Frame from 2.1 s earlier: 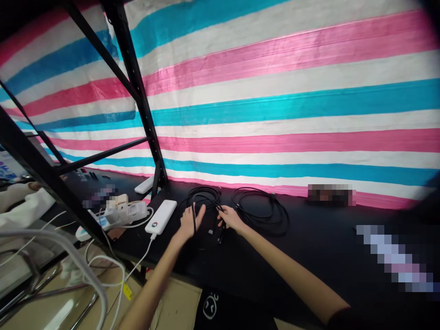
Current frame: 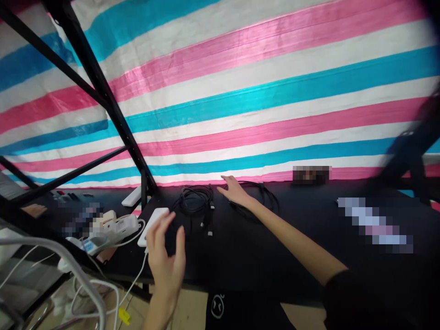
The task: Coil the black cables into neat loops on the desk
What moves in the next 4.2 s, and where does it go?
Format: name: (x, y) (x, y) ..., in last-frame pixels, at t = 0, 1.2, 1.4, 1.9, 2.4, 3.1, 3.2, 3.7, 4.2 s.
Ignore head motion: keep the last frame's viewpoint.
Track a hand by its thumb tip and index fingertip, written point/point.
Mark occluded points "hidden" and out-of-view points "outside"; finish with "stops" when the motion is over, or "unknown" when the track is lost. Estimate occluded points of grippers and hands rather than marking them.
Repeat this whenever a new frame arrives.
black cable with silver plugs: (256, 200) (365, 194) (349, 205) (338, 215) (333, 252) (288, 211) (289, 213) (309, 226) (274, 225)
left hand: (180, 228)/(175, 214) (277, 249)/(272, 231) (365, 320)/(349, 281) (294, 318)/(287, 311) (235, 259)/(234, 279) (239, 187)/(242, 202) (218, 182)/(223, 197) (195, 185)/(203, 188) (237, 184)/(251, 185)
right hand: (218, 189)/(219, 180) outside/(430, 213) (430, 224)/(407, 221) (430, 211)/(407, 215) outside (355, 186)/(331, 186) (386, 180)/(362, 186) (434, 190)/(439, 205) (299, 199)/(294, 203)

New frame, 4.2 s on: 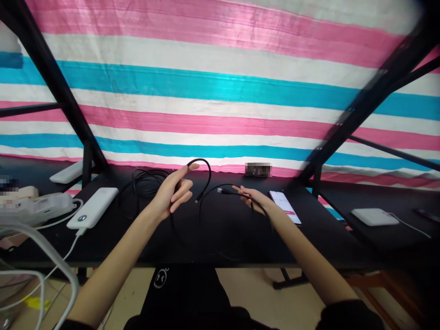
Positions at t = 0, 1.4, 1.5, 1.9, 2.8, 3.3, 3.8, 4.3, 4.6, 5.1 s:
black cable with silver plugs: (217, 206) (237, 187) (242, 187) (238, 186) (250, 182) (222, 191) (218, 207) (219, 215) stops
left hand: (185, 166)/(197, 168) (175, 171)/(173, 163) (185, 167)/(185, 159) (217, 172)/(217, 173) (149, 162)/(151, 170) (160, 187)/(166, 191) (146, 202)/(148, 198) (185, 224)/(189, 219) (203, 206)/(197, 189) (202, 195)/(201, 203)
right hand: (241, 186)/(237, 189) (263, 159)/(257, 162) (260, 155)/(254, 164) (257, 152)/(251, 159) (365, 161)/(358, 172) (277, 172)/(272, 178) (281, 212)/(274, 215) (252, 210)/(241, 206) (239, 212)/(236, 214) (233, 203)/(235, 192)

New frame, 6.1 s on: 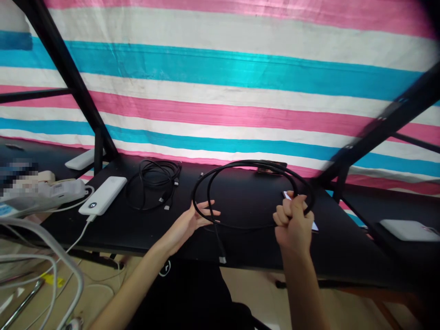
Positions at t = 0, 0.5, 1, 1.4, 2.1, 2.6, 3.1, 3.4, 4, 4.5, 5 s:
black cable with silver plugs: (249, 194) (246, 195) (240, 192) (235, 206) (233, 217) (236, 223) (239, 215) (238, 215) (239, 209) (240, 217) (243, 212)
left hand: (195, 200)/(213, 202) (184, 182)/(188, 179) (199, 195)/(194, 178) (211, 198)/(196, 174) (220, 200)/(222, 193) (197, 216)/(196, 208) (228, 192)/(239, 200) (234, 217)/(238, 209) (211, 196)/(209, 204) (229, 196)/(228, 206) (223, 187)/(213, 209)
right hand: (298, 192)/(284, 195) (285, 196)/(275, 199) (286, 185)/(274, 184) (277, 193)/(262, 197) (256, 195)/(249, 197) (303, 198)/(287, 199) (256, 195)/(254, 196) (235, 214)/(237, 189) (292, 197)/(279, 217) (259, 206)/(252, 200) (269, 199)/(263, 203)

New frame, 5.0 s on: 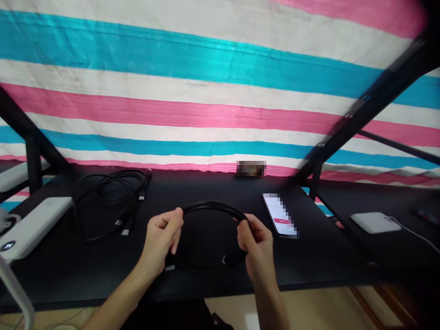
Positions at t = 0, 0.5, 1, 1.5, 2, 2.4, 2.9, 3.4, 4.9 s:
black cable with silver plugs: (212, 234) (197, 202) (195, 197) (196, 193) (192, 194) (193, 186) (194, 188) (194, 188) (188, 208)
left hand: (182, 209)/(171, 239) (174, 190)/(171, 209) (177, 198)/(172, 189) (179, 214)/(186, 205) (178, 209)/(184, 204) (183, 197)/(189, 193) (152, 216)/(161, 212) (135, 241)/(144, 233) (171, 183)/(181, 191)
right hand: (239, 219)/(235, 221) (220, 194)/(222, 206) (208, 191)/(208, 187) (213, 197)/(212, 199) (211, 193)/(214, 189) (216, 192)/(218, 189) (215, 195)/(216, 191) (212, 193)/(217, 189) (203, 180)/(195, 178)

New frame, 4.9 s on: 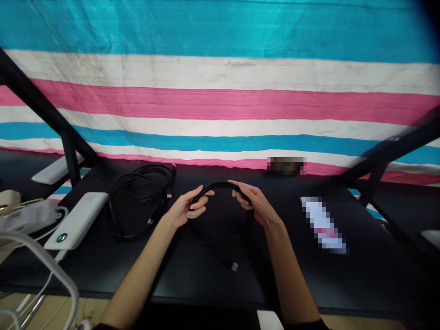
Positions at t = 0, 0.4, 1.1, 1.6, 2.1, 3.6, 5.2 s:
black cable with silver plugs: (221, 215) (221, 216) (222, 214) (224, 216) (218, 198) (219, 188) (223, 186)
left hand: (203, 186)/(214, 196) (204, 188)/(214, 194) (208, 189)/(207, 189) (207, 188)/(200, 204) (189, 178)/(184, 196) (208, 194)/(201, 184) (159, 197)/(155, 190)
right hand: (239, 185)/(228, 181) (240, 186)/(228, 181) (232, 189)/(228, 185) (236, 183)/(234, 203) (235, 187)/(251, 204) (242, 188)/(243, 187) (246, 185)/(245, 182)

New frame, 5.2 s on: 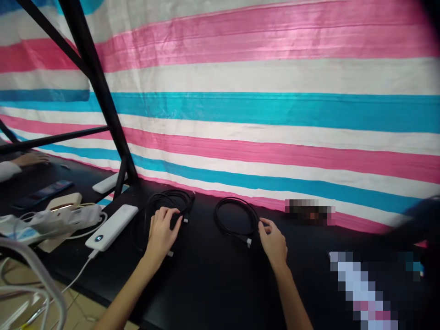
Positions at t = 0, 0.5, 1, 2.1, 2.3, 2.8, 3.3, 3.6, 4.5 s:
black cable with silver plugs: (155, 225) (148, 229) hidden (214, 262) (214, 257) (215, 269) (214, 259) (209, 261) (226, 261)
left hand: (179, 217)/(177, 211) (138, 230)/(121, 218) unknown
right hand: (261, 223)/(260, 220) (260, 224)/(258, 221) (259, 225)/(256, 222) (252, 216)/(240, 214) (248, 219)/(231, 217) (238, 223)/(228, 224) (239, 223)/(232, 222) (238, 224)/(231, 223) (231, 236)/(227, 226)

